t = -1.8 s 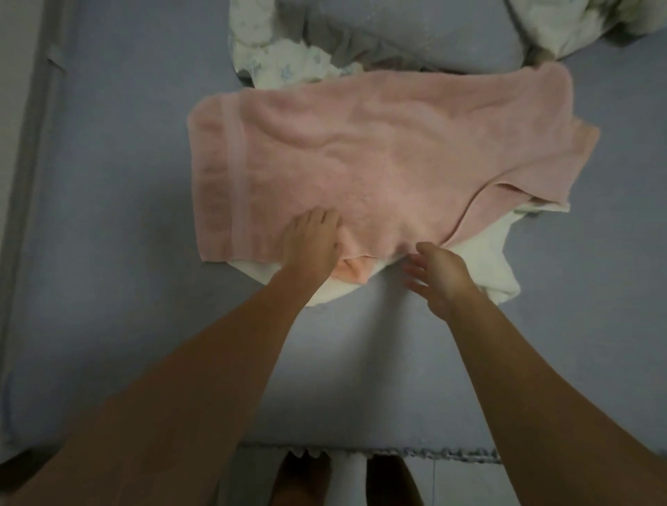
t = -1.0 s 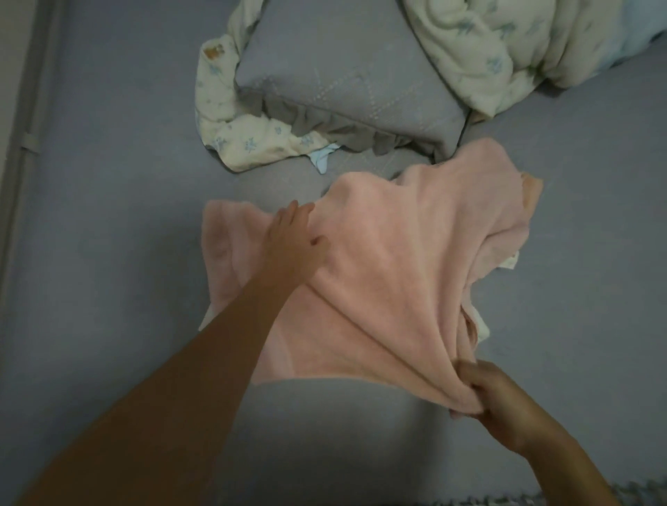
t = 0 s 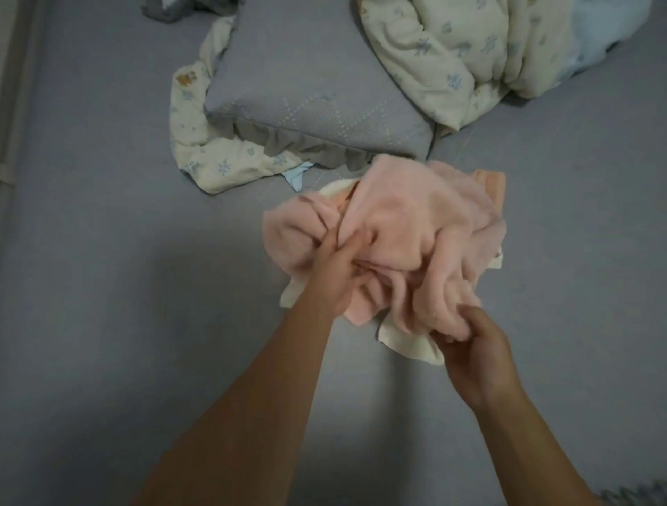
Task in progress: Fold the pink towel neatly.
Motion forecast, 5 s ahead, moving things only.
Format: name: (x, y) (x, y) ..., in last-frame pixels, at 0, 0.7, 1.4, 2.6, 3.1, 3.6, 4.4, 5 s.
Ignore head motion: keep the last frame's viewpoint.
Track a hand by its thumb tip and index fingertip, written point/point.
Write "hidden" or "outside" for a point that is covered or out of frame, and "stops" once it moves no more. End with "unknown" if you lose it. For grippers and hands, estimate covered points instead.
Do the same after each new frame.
pink towel: (396, 240) (338, 304) (314, 275) (199, 424) (223, 398) (232, 410) (249, 401) (248, 405)
orange towel: (490, 188) (490, 188) hidden (333, 267) (389, 258) (494, 258) stops
cream towel: (412, 340) (412, 340) (412, 340) (412, 340) (450, 270) (445, 221) stops
left hand: (366, 235)/(362, 221) (257, 402)/(262, 387) (54, 255)/(75, 244) (223, 380)/(201, 379) (272, 355)/(260, 316) (224, 355)/(221, 345) (184, 359)/(181, 353) (182, 354)/(183, 360)
right hand: (455, 306)/(438, 291) (402, 326)/(384, 312) (542, 213)/(499, 199) (305, 349)/(313, 299) (393, 302)/(387, 274) (323, 364)/(335, 355) (340, 351)/(364, 329) (343, 358)/(369, 343)

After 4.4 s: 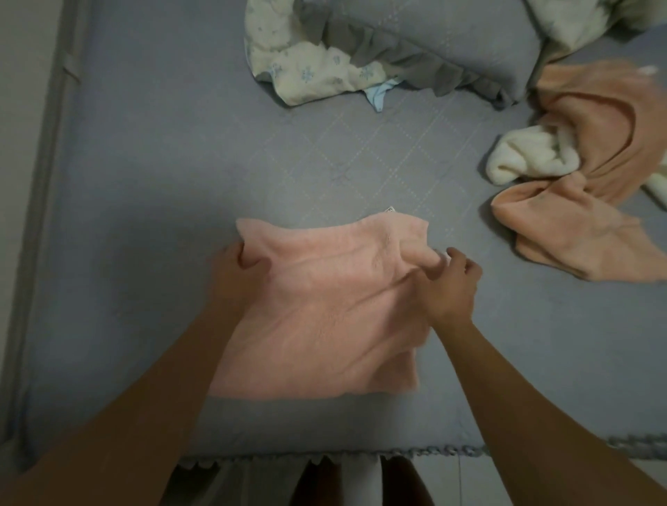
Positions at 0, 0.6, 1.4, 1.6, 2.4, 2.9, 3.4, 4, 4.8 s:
pink towel: (328, 310) (325, 315) (430, 240) (397, 237) (416, 236) (395, 275) (392, 286) (461, 159) (424, 262)
left hand: (266, 261)/(259, 259) (257, 262)/(255, 270) (301, 194)/(307, 193) (307, 214)/(284, 194) (296, 245)/(304, 246) (337, 349)/(330, 323) (316, 384)/(316, 378) (131, 42)/(138, 51) (260, 283)/(248, 314)
right hand: (420, 272)/(443, 254) (421, 280)/(444, 272) (579, 224)/(581, 208) (495, 260)/(502, 256) (521, 297)/(521, 302) (493, 347)/(500, 344) (498, 342)/(496, 351) outside (591, 226)/(579, 220)

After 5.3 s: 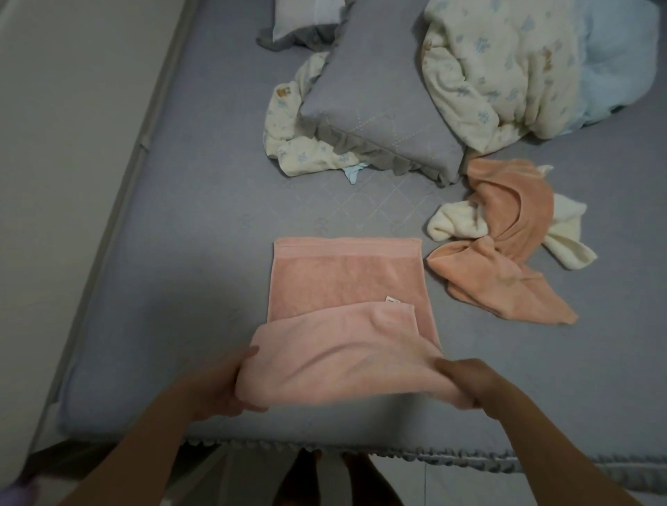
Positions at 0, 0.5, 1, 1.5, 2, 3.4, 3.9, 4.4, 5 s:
pink towel: (349, 329) (346, 333) (346, 332) (349, 308) (349, 307) (347, 296) (344, 287) (339, 289) (340, 311)
left hand: (258, 354)/(265, 373) (259, 378)/(266, 375) (270, 339)/(271, 330) (285, 256)/(282, 250) (291, 233)/(298, 244) (288, 242)/(279, 228) (281, 217)/(279, 212) (284, 316)/(272, 312) (252, 382)/(257, 390)
right hand: (432, 359)/(445, 375) (436, 389)/(440, 393) (400, 324)/(399, 320) (408, 265)/(421, 262) (414, 256)/(412, 263) (410, 235)/(408, 231) (415, 216)/(415, 213) (413, 332)/(419, 320) (417, 390)/(420, 401)

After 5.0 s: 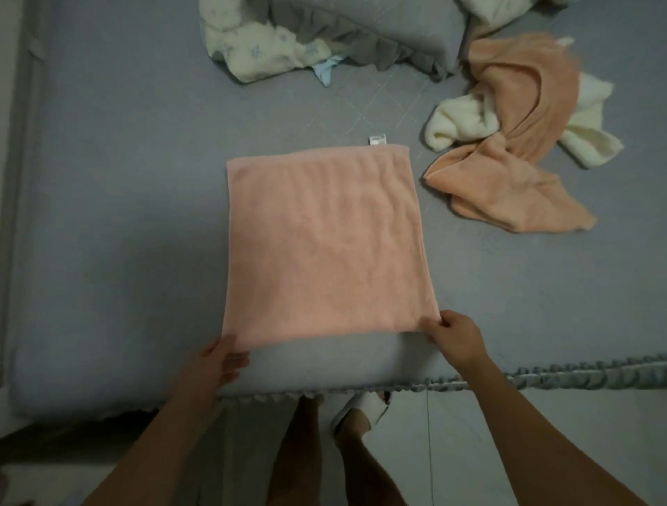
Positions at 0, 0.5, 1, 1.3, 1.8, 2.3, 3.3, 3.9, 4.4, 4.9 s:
pink towel: (327, 245) (324, 254) (328, 242) (327, 246) (326, 245) (346, 245) (426, 301) (420, 290) (419, 297) (426, 281)
left hand: (233, 338)/(241, 345) (193, 290)/(199, 275) (238, 205)/(228, 201) (208, 210)/(206, 197) (289, 251)/(279, 218) (305, 269)/(303, 255) (422, 317)/(411, 299) (398, 246)/(374, 234) (395, 281)/(376, 289) (403, 269)/(400, 280)
right hand: (425, 322)/(428, 333) (452, 249)/(454, 251) (409, 207)/(421, 214) (420, 226)/(429, 225) (377, 253)/(385, 221) (325, 332)/(340, 266) (472, 273)/(467, 270) (468, 250)/(468, 259) (471, 292)/(460, 298) (478, 279)/(474, 285)

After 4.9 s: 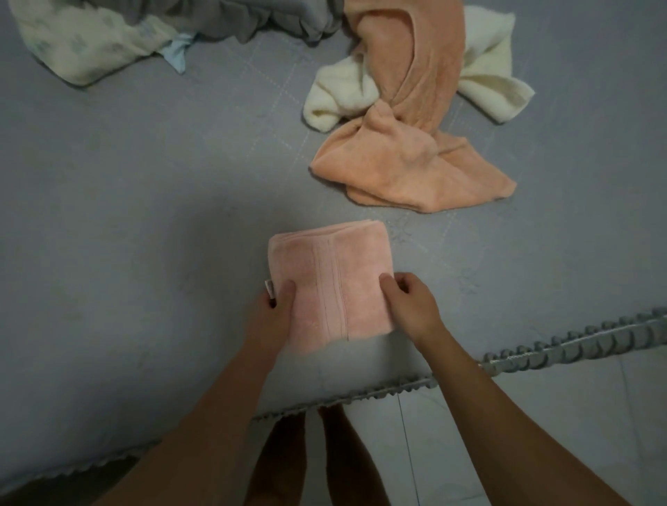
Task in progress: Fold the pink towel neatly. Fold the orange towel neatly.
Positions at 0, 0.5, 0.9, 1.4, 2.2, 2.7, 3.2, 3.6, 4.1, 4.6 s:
pink towel: (331, 284) (394, 276) (535, 249) (523, 252) (534, 246) stops
orange towel: (409, 115) (409, 115) (409, 115) (397, 105) (380, 175) (358, 252) (378, 270) (371, 292) (339, 287) (285, 167)
left hand: (291, 279)/(297, 290) (357, 288)/(350, 280) (487, 253)/(480, 244) (407, 210)/(414, 157) (370, 328)/(348, 326) (353, 233)/(357, 230) (351, 266)/(361, 236) (305, 240)/(333, 236) (232, 222)/(270, 217) outside
right hand: (382, 275)/(384, 281) (444, 281)/(438, 281) (579, 262)/(568, 265) (576, 262)/(598, 257) (388, 187)/(380, 195) (393, 287)/(373, 282) (436, 237)/(387, 228) (482, 245)/(443, 245) (437, 289)/(430, 289) (592, 47)/(559, 50)

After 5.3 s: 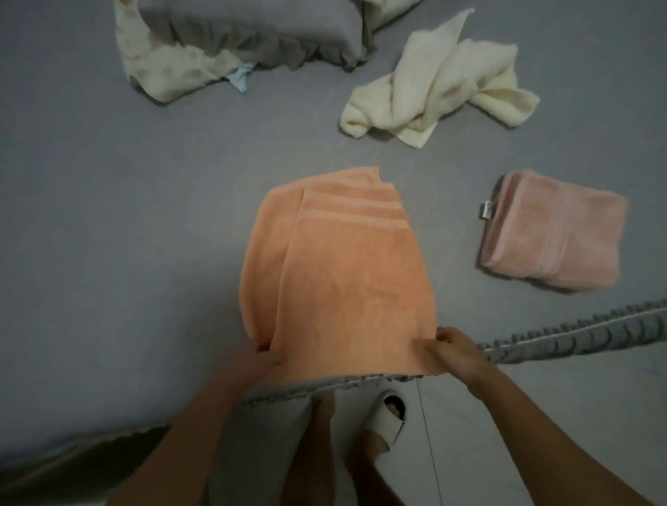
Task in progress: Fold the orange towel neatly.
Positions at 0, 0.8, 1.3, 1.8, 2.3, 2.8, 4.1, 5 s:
orange towel: (339, 280) (335, 273) (323, 264) (314, 261) (321, 262) (321, 262) (315, 256) (326, 264)
left hand: (284, 358)/(275, 345) (304, 198)/(303, 212) (262, 230)/(255, 231) (265, 208)/(267, 204) (266, 212)/(253, 192) (239, 242)/(245, 234) (236, 215)/(229, 223) (263, 328)/(261, 321)
right hand: (423, 341)/(425, 349) (378, 216)/(384, 204) (348, 212)/(349, 187) (368, 231)/(372, 227) (350, 186)/(368, 180) (398, 213)/(395, 201) (387, 175)/(381, 174) (409, 307)/(413, 315)

